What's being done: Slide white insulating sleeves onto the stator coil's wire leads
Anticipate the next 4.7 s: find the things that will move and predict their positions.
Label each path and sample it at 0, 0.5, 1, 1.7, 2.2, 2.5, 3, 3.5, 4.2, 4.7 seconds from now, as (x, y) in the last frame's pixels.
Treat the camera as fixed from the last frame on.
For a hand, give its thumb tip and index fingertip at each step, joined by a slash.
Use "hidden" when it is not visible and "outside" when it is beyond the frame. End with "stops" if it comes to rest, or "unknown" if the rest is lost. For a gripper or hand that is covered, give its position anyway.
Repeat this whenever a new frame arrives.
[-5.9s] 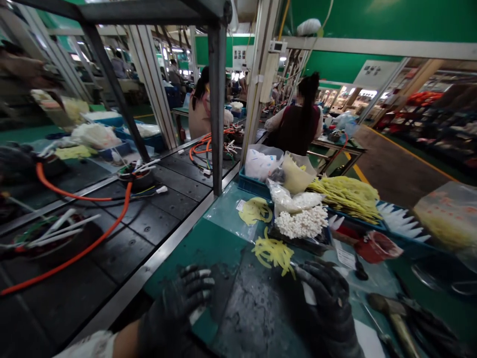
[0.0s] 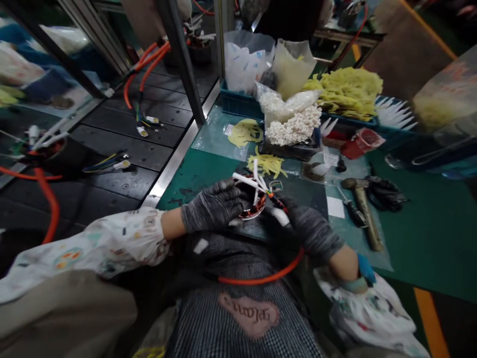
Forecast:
stator coil with orange cable and white-sleeved leads: (250, 201) (238, 206) (239, 206) (238, 204) stops
curved yellow insulating strip: hidden hidden hidden hidden hidden hidden hidden hidden (228, 117) (246, 217)
left hand: (241, 219)/(244, 210) (224, 197)/(234, 208) (226, 196)/(238, 208) (256, 209)/(260, 184) (268, 198)/(269, 191) (270, 195)/(272, 184) (258, 217)/(269, 205) (233, 144)/(233, 140) (225, 136)/(225, 123) (232, 223)/(244, 216)
right hand: (269, 210)/(268, 197) (240, 204)/(241, 200) (239, 204)/(242, 209) (281, 222)/(277, 210) (289, 218)/(286, 210) (270, 235)/(265, 231) (291, 190)/(286, 192) (272, 186)/(262, 181) (273, 188)/(266, 187) unknown

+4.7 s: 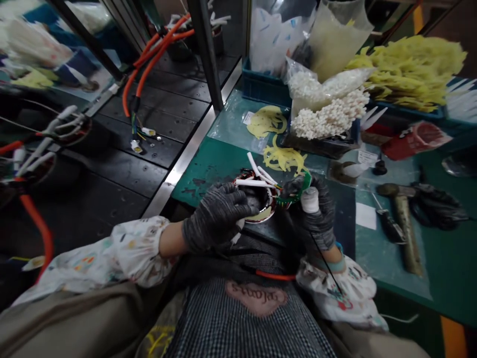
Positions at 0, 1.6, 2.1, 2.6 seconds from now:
stator coil with orange cable and white-sleeved leads: (253, 197) (252, 217) (256, 219) (265, 224)
left hand: (245, 220)/(257, 214) (244, 244)/(260, 196) (246, 237)/(260, 199) (253, 240)/(276, 199)

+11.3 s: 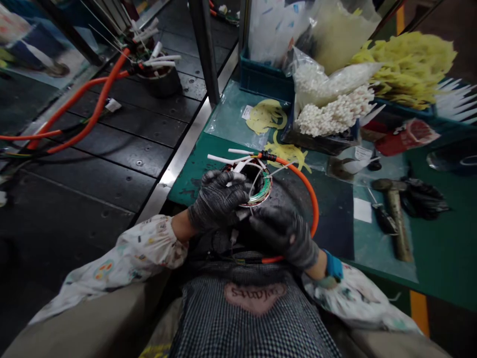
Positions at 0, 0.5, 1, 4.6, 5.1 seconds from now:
stator coil with orange cable and white-sleeved leads: (250, 184) (248, 185) (248, 186) (279, 192) (280, 187)
white cable tie: (276, 172) (277, 172) hidden hidden (315, 199)
white cable tie: (252, 212) (252, 202) (253, 207) (290, 235) (292, 229)
white pointed plastic tool: (355, 167) (355, 167) (355, 167) (313, 204) (347, 198)
left hand: (249, 206)/(244, 198) (247, 206)/(252, 194) (247, 206)/(249, 194) (306, 171)/(292, 167) (310, 167)/(296, 158)
right hand: (259, 227)/(252, 218) (254, 187)/(246, 187) (252, 193)/(249, 189) (303, 205)/(305, 195) (340, 195)/(333, 190)

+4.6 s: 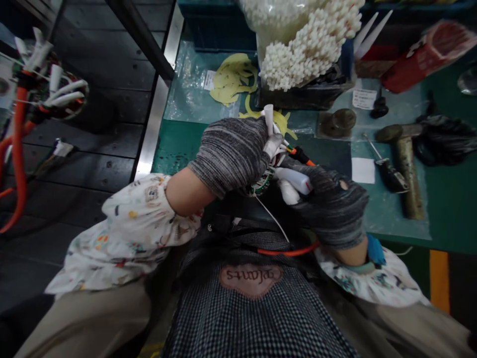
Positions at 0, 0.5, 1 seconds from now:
stator coil with orange cable and white-sleeved leads: (255, 171) (256, 166) (246, 177)
white cable tie: hidden (296, 171) (285, 200)
white cable tie: (272, 217) (274, 210) (239, 227)
white pointed plastic tool: (292, 178) (334, 162) (344, 113)
left hand: (280, 140)/(267, 138) (283, 133)/(270, 125) (249, 180)/(252, 143)
right hand: (281, 182)/(284, 169) (326, 161)/(319, 155) (367, 112)/(390, 77)

